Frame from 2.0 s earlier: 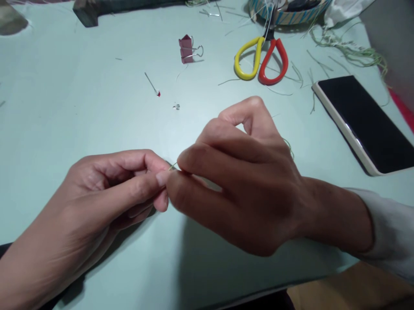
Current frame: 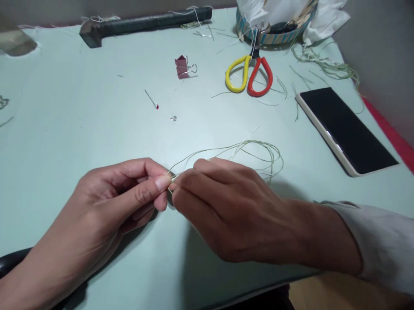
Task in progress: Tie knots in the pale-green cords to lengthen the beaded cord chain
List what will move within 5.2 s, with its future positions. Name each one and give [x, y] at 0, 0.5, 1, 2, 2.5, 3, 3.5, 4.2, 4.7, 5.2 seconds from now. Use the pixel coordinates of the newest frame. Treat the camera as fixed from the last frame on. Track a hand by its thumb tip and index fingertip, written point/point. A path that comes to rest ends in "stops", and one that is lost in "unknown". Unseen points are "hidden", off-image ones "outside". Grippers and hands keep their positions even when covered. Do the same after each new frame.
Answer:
left hand: [173, 171]/[167, 187] [182, 179]/[166, 195] [184, 181]/[167, 202] [180, 178]/[168, 195] [180, 177]/[167, 200] [180, 181]/[166, 203] [179, 180]/[167, 201] [172, 181]/[168, 196] [170, 177]/[168, 196] [169, 171]/[165, 181]

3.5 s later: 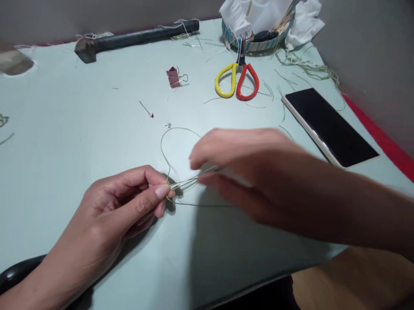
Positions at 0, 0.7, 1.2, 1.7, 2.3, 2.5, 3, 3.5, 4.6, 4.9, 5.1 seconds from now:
left hand: [176, 184]/[166, 205] [170, 185]/[168, 200] [168, 182]/[167, 200] [167, 176]/[163, 186] [172, 174]/[167, 182] [166, 185]/[163, 180] [173, 185]/[165, 187] [167, 191]/[158, 191] [171, 180]/[165, 187] [173, 187]/[166, 187] [174, 179]/[167, 176]

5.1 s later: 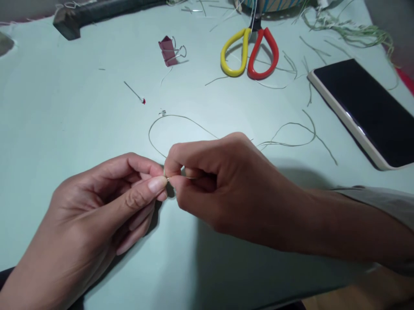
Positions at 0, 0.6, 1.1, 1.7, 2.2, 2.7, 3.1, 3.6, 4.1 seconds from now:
pale-green beaded cord chain with loose strands: [167, 179] [170, 180] [163, 182] [166, 181] [165, 184] [167, 185] [161, 180] [160, 175] [158, 176]
left hand: [165, 177]/[160, 172] [168, 185]/[158, 183] [165, 181]/[153, 182] [164, 179]/[154, 187] [163, 180]/[154, 190] [161, 184]/[153, 193] [159, 176]/[155, 190] [161, 179]/[157, 185] [162, 175]/[158, 183]
right hand: [185, 187]/[193, 202] [183, 183]/[199, 195] [184, 180]/[188, 198] [181, 161]/[147, 162] [190, 140]/[192, 154] unknown

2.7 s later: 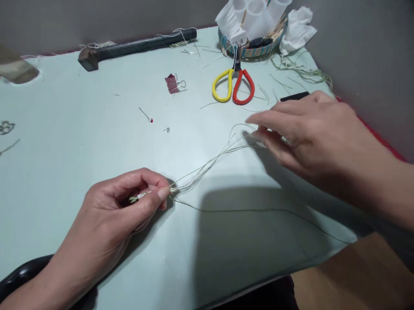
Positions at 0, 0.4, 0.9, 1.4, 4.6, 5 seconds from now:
pale-green beaded cord chain with loose strands: [172, 189] [168, 185] [167, 181] stops
left hand: [168, 188]/[160, 197] [167, 181]/[163, 193] [169, 183]/[164, 189] [170, 180]/[165, 188] [180, 181]/[165, 197] [173, 180]/[168, 190]

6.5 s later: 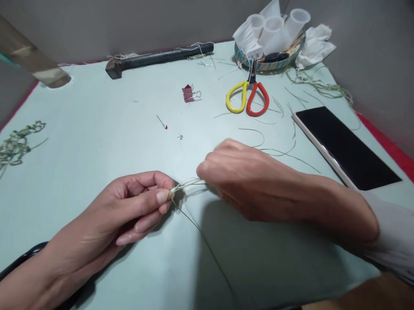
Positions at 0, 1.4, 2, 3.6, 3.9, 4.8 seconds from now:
pale-green beaded cord chain with loose strands: [173, 191] [177, 200] [174, 196] [172, 185] [170, 184] [174, 184]
left hand: [184, 200]/[170, 210] [182, 207]/[173, 207] [180, 192]/[171, 198] [188, 185]/[173, 193] [168, 166]/[170, 176] unknown
right hand: [218, 175]/[212, 194] [188, 185]/[192, 202] [195, 178]/[196, 183] [183, 192]/[191, 224] [199, 195]/[201, 224] [186, 223]/[191, 251]

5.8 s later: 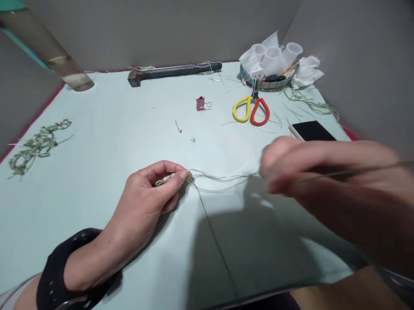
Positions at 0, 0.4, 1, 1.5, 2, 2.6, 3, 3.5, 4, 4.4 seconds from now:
left hand: [194, 170]/[185, 183] [196, 177]/[182, 181] [189, 176]/[180, 182] [186, 177]/[181, 182] unknown

